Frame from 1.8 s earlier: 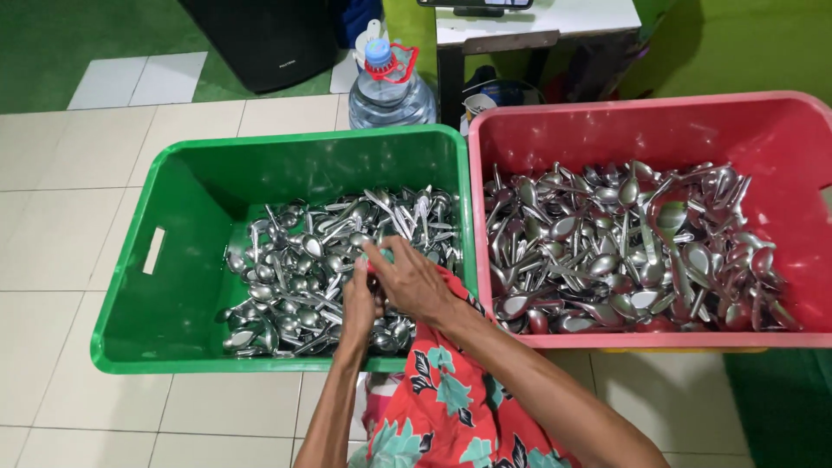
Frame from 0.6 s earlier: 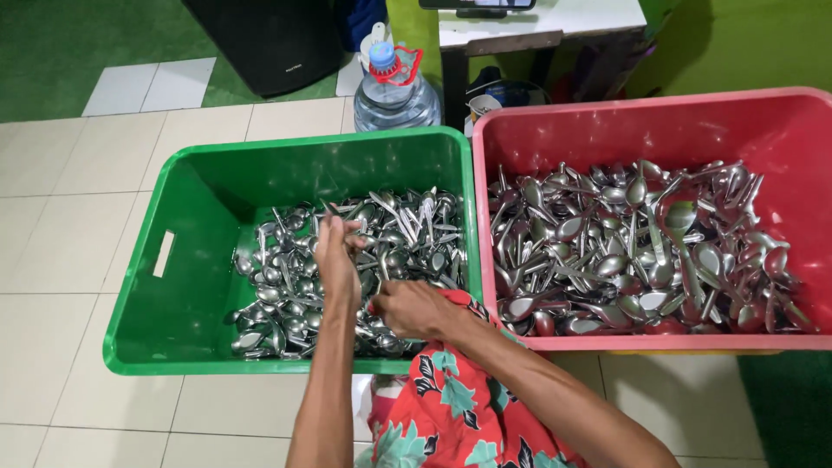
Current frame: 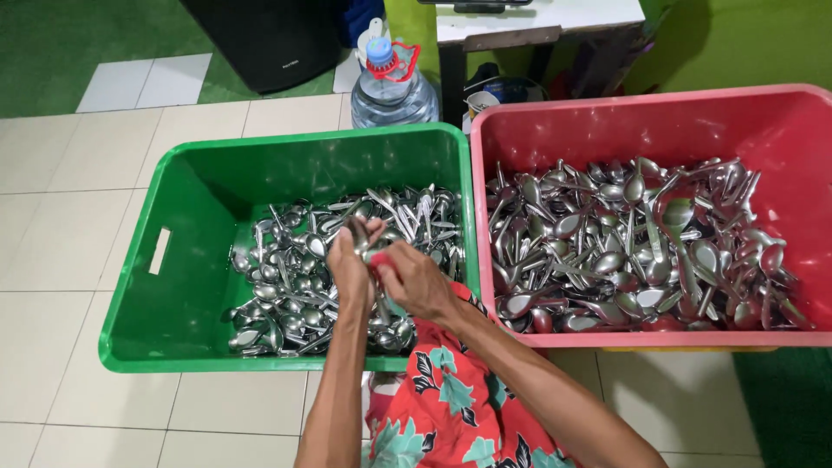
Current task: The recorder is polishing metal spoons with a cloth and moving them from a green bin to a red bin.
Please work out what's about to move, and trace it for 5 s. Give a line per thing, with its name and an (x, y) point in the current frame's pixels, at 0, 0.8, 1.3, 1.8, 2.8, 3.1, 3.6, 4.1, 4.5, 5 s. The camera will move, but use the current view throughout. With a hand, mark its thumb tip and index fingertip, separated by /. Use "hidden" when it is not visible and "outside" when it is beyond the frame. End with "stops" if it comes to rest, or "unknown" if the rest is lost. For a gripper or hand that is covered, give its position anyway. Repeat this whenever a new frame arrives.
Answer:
red floral cloth: (452, 383) (450, 379) (454, 387) (452, 395) (458, 404) (456, 400) (452, 398) (456, 387) (456, 381) (457, 376)
left hand: (348, 231)/(363, 218) (363, 231)/(379, 217) (361, 233)/(374, 226) (395, 213)/(393, 200) (367, 282)/(360, 275) (347, 266)/(344, 265) (315, 312)/(313, 319) (373, 281)/(387, 287) (385, 279)/(396, 291) (377, 277)/(392, 279)
right hand: (386, 262)/(380, 257) (386, 260)/(387, 261) (388, 290)/(390, 295) (388, 313)/(401, 319) (403, 310)/(413, 311) (405, 307)/(414, 307) (399, 299)/(406, 301) (408, 244)/(401, 236) (409, 244)/(407, 243) (416, 226)/(411, 220)

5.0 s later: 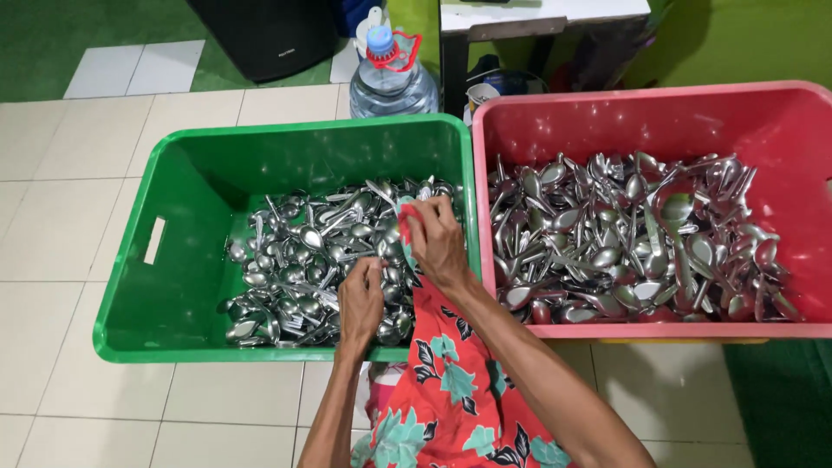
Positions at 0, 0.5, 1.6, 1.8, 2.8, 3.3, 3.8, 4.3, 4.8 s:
metal spoon: (389, 255) (389, 257) (390, 260) (390, 257) (383, 261) (383, 267) (360, 263) (373, 254) (351, 259)
left hand: (372, 267)/(387, 270) (383, 268)/(394, 282) (398, 276)/(394, 283) (387, 270)/(392, 280) (366, 231)/(370, 220) (369, 234)/(390, 230) (335, 248)/(348, 238) (345, 239)/(364, 238) (334, 245)/(341, 240)
right hand: (412, 217)/(408, 211) (410, 220)/(399, 214) (410, 225)/(409, 225) (420, 214)/(415, 219) (389, 269)/(393, 284) (388, 263)/(374, 243) (390, 293)/(381, 287) (383, 283)/(378, 278) (392, 290)/(394, 295)

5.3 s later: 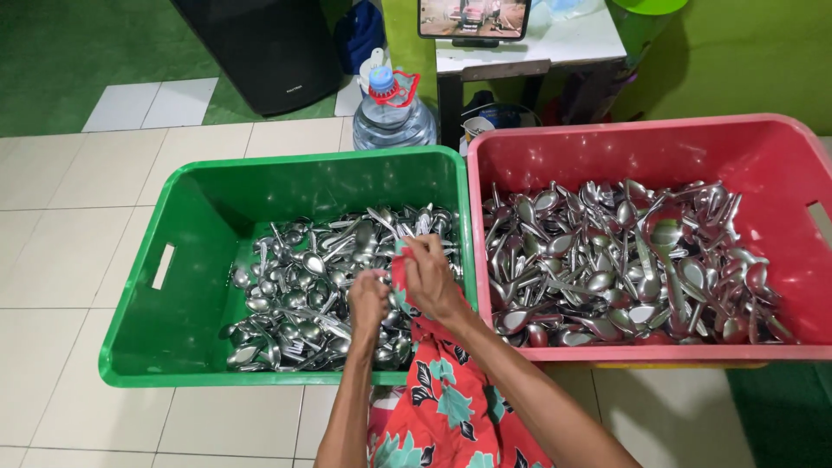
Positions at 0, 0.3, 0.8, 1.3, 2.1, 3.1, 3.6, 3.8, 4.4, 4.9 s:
red floral cloth: (450, 387) (450, 390) (451, 388) (448, 386) (446, 383) (445, 381) (447, 385) (449, 395) (450, 400) (449, 412)
metal spoon: (385, 270) (392, 276) (380, 265) (392, 282) (395, 286) (394, 272) (393, 262) (380, 270) (329, 295) hidden
left hand: (367, 275)/(383, 275) (390, 288)/(403, 302) (380, 285)/(390, 288) (389, 289)/(397, 296) (395, 286)/(395, 295) (398, 291)/(400, 265) (376, 267)/(370, 256) (371, 257)/(377, 245) (298, 269)/(305, 263) (407, 218)/(411, 204)
right hand: (410, 259)/(402, 244) (402, 261)/(400, 254) (394, 260)/(393, 259) (412, 245)/(409, 241) (417, 239)/(416, 248) (413, 240)/(416, 244) (400, 268)/(402, 267) (388, 296)/(387, 293) (388, 332)/(397, 336) (392, 334)/(400, 335)

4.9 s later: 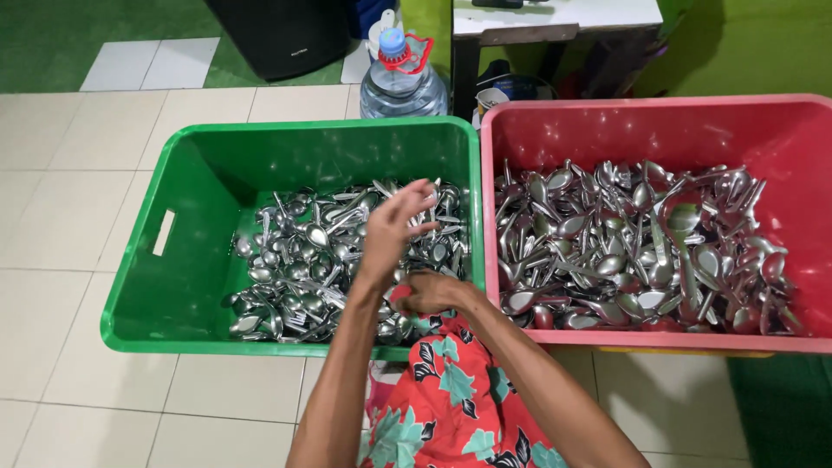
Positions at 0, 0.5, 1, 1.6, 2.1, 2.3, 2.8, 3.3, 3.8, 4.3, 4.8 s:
red floral cloth: (452, 393) (459, 395) (454, 391) (456, 375) (462, 378) (459, 375) (459, 368) (458, 369) (455, 369) stops
metal spoon: hidden hidden hidden (387, 251) (387, 262) (395, 266) (403, 262) (403, 259) (418, 231) (392, 271) (339, 251)
left hand: (414, 197)/(418, 182) (387, 259)/(382, 261) (384, 264)/(375, 266) (388, 266)/(390, 268) (390, 274)/(393, 277) (393, 277)/(397, 280) (396, 277)/(398, 281) (401, 276)/(403, 274) (428, 295)/(418, 309) (389, 234)/(404, 230) (324, 226)/(343, 223)
right hand: (396, 314)/(405, 315) (408, 312)/(419, 314) (404, 313)/(417, 316) (410, 237)/(402, 215) (399, 251)/(392, 241) (406, 243)/(399, 235) (417, 229)/(411, 222) (402, 249)/(410, 250) (414, 235)/(425, 245) (390, 275)/(398, 276) (393, 266)/(394, 275)

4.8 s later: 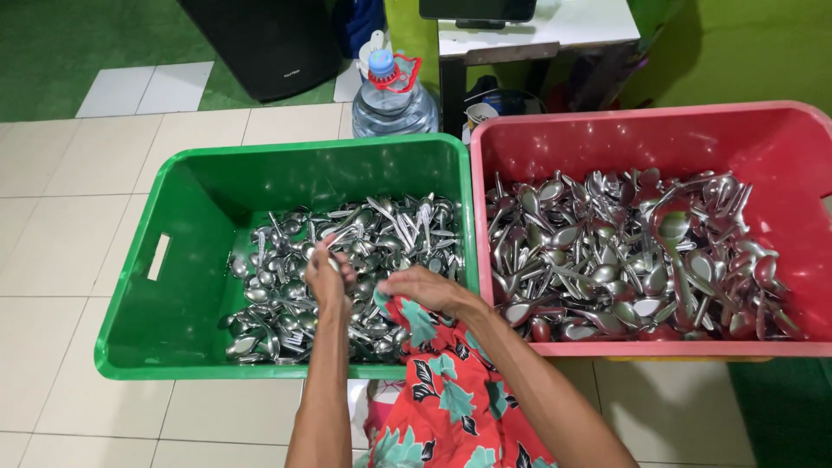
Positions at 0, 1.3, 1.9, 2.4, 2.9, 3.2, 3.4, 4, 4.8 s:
metal spoon: (335, 265) (386, 296) (359, 270) (390, 267) (373, 267) (379, 269) (374, 267) (382, 271) (390, 283)
left hand: (321, 241)/(340, 238) (375, 244)/(394, 243) (332, 240)/(354, 237) (375, 242)/(396, 225) (340, 232)/(371, 238) (334, 235)/(355, 234) (339, 240)/(358, 238) (365, 242)/(392, 235) (369, 236)/(398, 227)
right hand: (390, 280)/(391, 289) (394, 265)/(388, 256) (389, 302)/(379, 301) (402, 266)/(393, 262) (396, 296)/(406, 308) (402, 273)/(408, 281) (408, 262)/(409, 268) (390, 274)/(380, 262) (419, 240)/(414, 235)

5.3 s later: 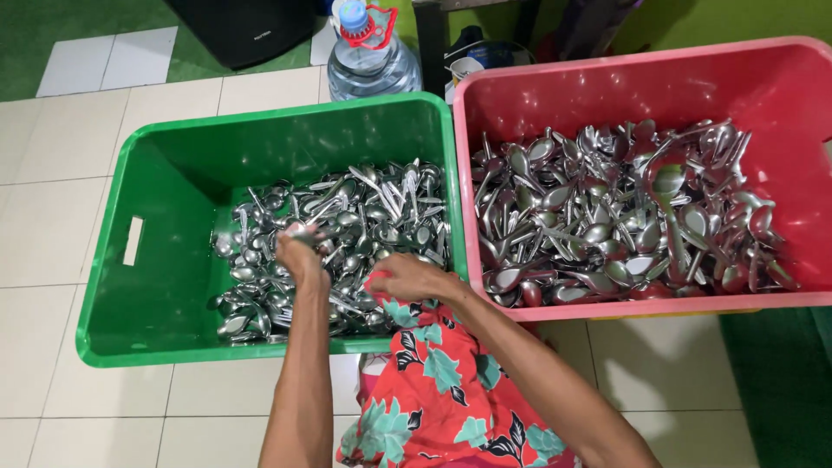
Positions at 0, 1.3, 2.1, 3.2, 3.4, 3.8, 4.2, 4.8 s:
red floral cloth: (439, 377) (441, 376) (440, 362) stops
metal spoon: hidden hidden (372, 254) (354, 228) (358, 225) (360, 228) (374, 244) (372, 241)
left hand: (282, 230)/(296, 222) (334, 237)/(333, 237) (366, 259)/(374, 260) (343, 236)/(333, 233) (367, 236)/(378, 243) (356, 239)/(373, 244) (373, 251)/(385, 264) (360, 249)/(381, 255)
right hand: (374, 292)/(378, 298) (387, 291)/(391, 285) (393, 224)/(393, 224) (374, 248)/(382, 250) (372, 243)/(379, 245) (388, 222)/(383, 219) (383, 223)/(385, 222) (395, 217)/(391, 215)

